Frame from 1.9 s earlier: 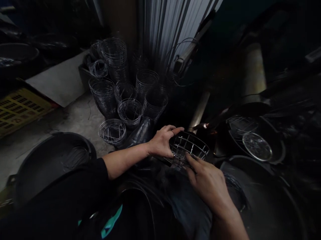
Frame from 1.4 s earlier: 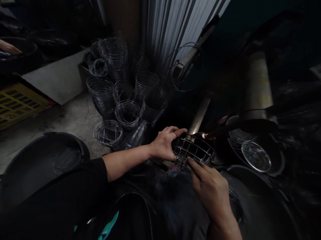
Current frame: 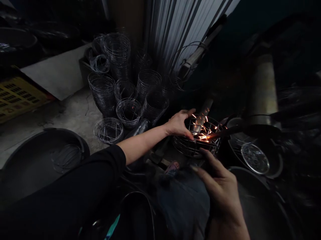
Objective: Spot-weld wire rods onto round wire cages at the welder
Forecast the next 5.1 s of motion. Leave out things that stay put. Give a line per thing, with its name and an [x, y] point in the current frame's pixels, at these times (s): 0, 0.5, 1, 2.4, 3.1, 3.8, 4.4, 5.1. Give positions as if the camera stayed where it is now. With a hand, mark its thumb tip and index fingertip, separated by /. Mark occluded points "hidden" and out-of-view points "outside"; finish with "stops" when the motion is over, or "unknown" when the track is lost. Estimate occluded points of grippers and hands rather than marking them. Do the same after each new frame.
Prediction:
round wire cage: [197, 137] [183, 153] [192, 157] [198, 138] [180, 160] [167, 175] [167, 176] [175, 165]
left hand: [192, 141]/[194, 110] [171, 160]/[177, 129] [186, 165]/[188, 133] [188, 144]/[184, 114] [175, 172]/[180, 138] [156, 181]/[170, 146] [156, 182]/[171, 148] [163, 174]/[173, 141]
right hand: [194, 166]/[200, 150] [178, 181]/[171, 172] [192, 170]/[186, 162] [190, 170]/[195, 155] [167, 200]/[155, 191] [191, 204]/[187, 189] [184, 205]/[178, 189] [176, 180]/[172, 169]

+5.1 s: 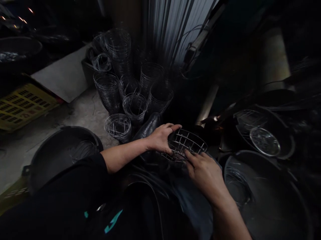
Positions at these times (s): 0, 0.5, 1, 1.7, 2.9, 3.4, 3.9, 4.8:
round wire cage: [186, 147] [203, 132] [206, 127] [206, 119] [190, 144] [193, 144] [201, 138] [206, 124]
left hand: [175, 156]/[182, 126] [190, 143]/[195, 113] [194, 136]/[199, 108] [203, 125]/[196, 98] [181, 152]/[185, 121] [188, 154]/[193, 123] [193, 148]/[197, 117] [203, 131]/[203, 104]
right hand: [188, 160]/[183, 152] [207, 144]/[200, 139] [211, 135]/[205, 132] [225, 151]/[228, 145] [197, 181]/[192, 170] [193, 153]/[187, 152] [202, 149]/[195, 144] [212, 129]/[207, 126]

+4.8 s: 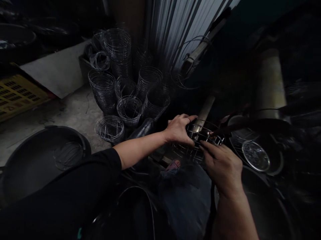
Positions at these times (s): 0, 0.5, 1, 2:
round wire cage: [199, 139] [200, 134] [195, 141] [198, 150]
left hand: [195, 146]/[198, 117] [199, 136]/[199, 110] [178, 144]/[177, 121] [189, 156]/[196, 126]
right hand: [204, 146]/[199, 141] [203, 162]/[207, 152] [190, 211]/[188, 204] [197, 159]/[192, 154]

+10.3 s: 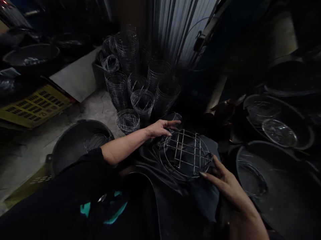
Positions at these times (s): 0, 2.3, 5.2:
right hand: [201, 170]/[208, 153] [207, 168]/[209, 154] [214, 154]/[219, 146]

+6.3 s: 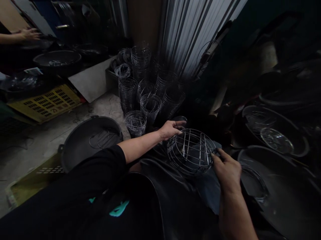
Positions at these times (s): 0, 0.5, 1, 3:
round wire cage: [190, 151] [192, 152] [191, 152] [200, 147]
left hand: [182, 134]/[187, 123] [183, 134]/[188, 125] [184, 135]/[188, 129] [196, 143]/[199, 127]
right hand: [213, 153]/[215, 149] [212, 158]/[215, 153] [211, 162]/[215, 155] unknown

